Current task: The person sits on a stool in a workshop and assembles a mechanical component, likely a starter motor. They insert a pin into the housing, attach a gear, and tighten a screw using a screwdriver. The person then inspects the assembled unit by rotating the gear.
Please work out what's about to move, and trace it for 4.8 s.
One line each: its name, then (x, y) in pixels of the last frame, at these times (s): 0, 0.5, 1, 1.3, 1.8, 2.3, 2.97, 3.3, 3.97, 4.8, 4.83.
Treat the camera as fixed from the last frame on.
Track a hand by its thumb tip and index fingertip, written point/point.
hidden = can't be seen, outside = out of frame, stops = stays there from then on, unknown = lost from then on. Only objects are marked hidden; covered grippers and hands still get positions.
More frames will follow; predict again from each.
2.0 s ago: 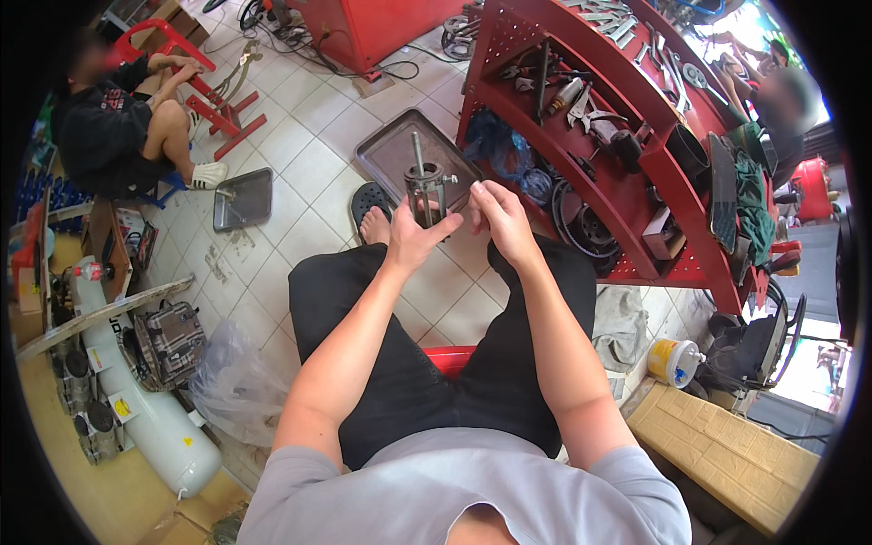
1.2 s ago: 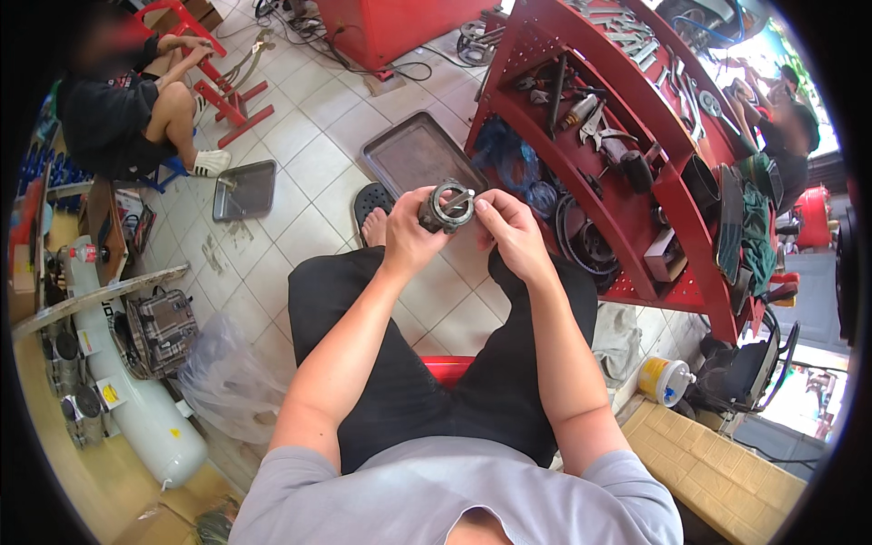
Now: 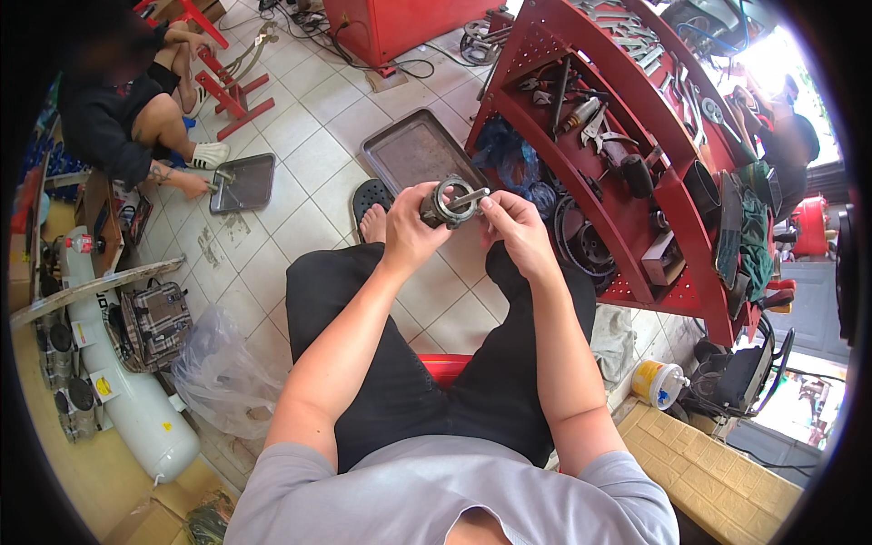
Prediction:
left hand: (452, 218)/(443, 189) (473, 227)/(455, 208) (471, 226)/(454, 208) (469, 227)/(458, 205) (474, 230)/(460, 210) (473, 229)/(458, 211) (455, 204)/(457, 213) (454, 205)/(450, 216) stops
right hand: (484, 199)/(478, 214) (479, 198)/(482, 201) (479, 199)/(486, 194) (483, 194)/(482, 199) (479, 202)/(483, 197) (483, 198)/(484, 194) (480, 202)/(486, 195) (475, 201)/(482, 200) (477, 199)/(482, 189) stops

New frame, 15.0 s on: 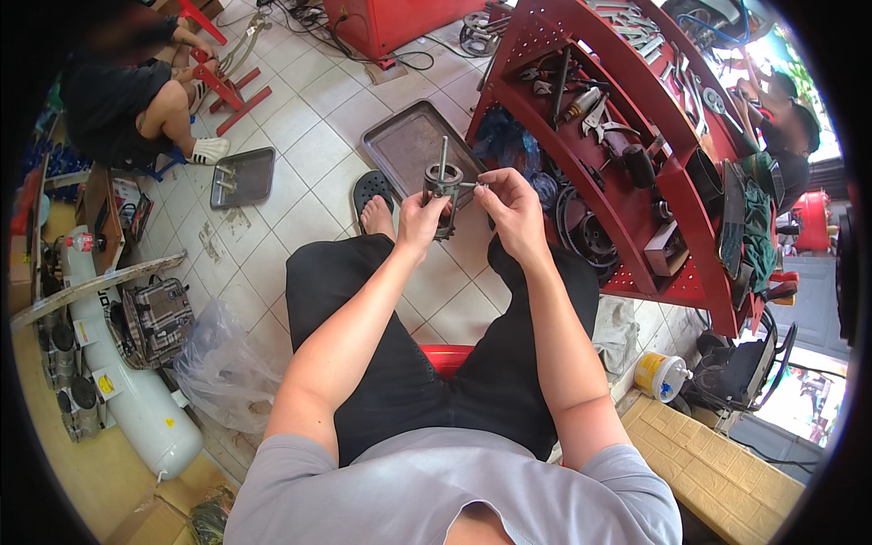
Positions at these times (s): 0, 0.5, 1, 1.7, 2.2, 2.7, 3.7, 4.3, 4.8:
cylindrical metal puller tool with threaded rod: (443, 192) (442, 192) (444, 192) (446, 193) (461, 202) (427, 164) (386, 156) (400, 156) (412, 156)
small steel bolt with nut: (470, 185) (472, 184) (473, 187) (485, 318) (485, 318) (485, 318) (485, 318) (485, 318) hidden
left hand: (447, 193)/(449, 205) (446, 190)/(449, 207) (445, 189)/(450, 204) (451, 189)/(452, 206) (467, 206)/(441, 216) (430, 146)/(435, 165) (407, 148)/(403, 164) (418, 150)/(421, 165) (426, 156)/(424, 169)
right hand: (477, 187)/(480, 183) (475, 189)/(483, 174) (476, 177)/(474, 192) (489, 168)/(461, 187) (490, 183)/(456, 187) (466, 192)/(464, 194) (436, 223)/(433, 220) (497, 336)/(497, 337) (491, 346)/(492, 347)

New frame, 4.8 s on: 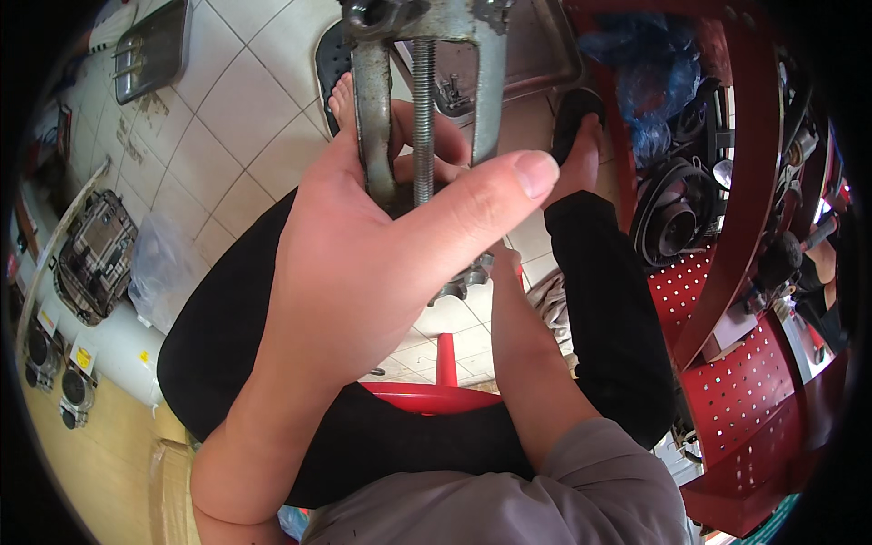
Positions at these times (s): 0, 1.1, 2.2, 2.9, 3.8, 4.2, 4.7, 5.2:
cylindrical metal puller tool with threaded rod: (426, 109) (404, 138) (445, 131) (419, 156) (377, 129) (387, 116) (375, 120) (380, 119)
small steel bolt with nut: hidden hidden (557, 201) (533, 215) (550, 206) (550, 194) (554, 200) (536, 179)
left hand: (489, 176)/(457, 145) (502, 186)/(472, 178) (537, 221)/(506, 158) (525, 237)/(505, 173) (502, 209)/(479, 147) (500, 199)/(478, 139) (502, 204)/(477, 141) (494, 196)/(464, 146)
right hand: (483, 245)/(483, 244) (451, 165)/(454, 158) (598, 232)/(586, 205) (576, 274)/(586, 206) (605, 290)/(574, 235) (596, 297)/(562, 243) (611, 304)/(600, 213) (593, 293)/(601, 182)

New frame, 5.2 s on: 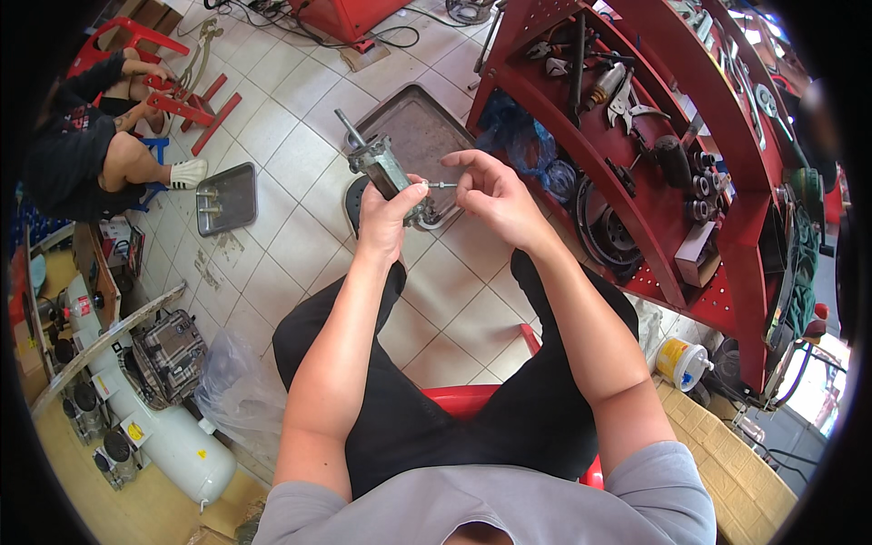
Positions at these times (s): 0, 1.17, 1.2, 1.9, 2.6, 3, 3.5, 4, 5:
right hand: (463, 200)/(444, 166) (462, 204)/(443, 187) (463, 205)/(444, 186) (466, 204)/(469, 208) (466, 199)/(445, 189) (467, 201)/(445, 190) (465, 176)/(453, 164) (449, 185)/(449, 181) (447, 185)/(450, 189)

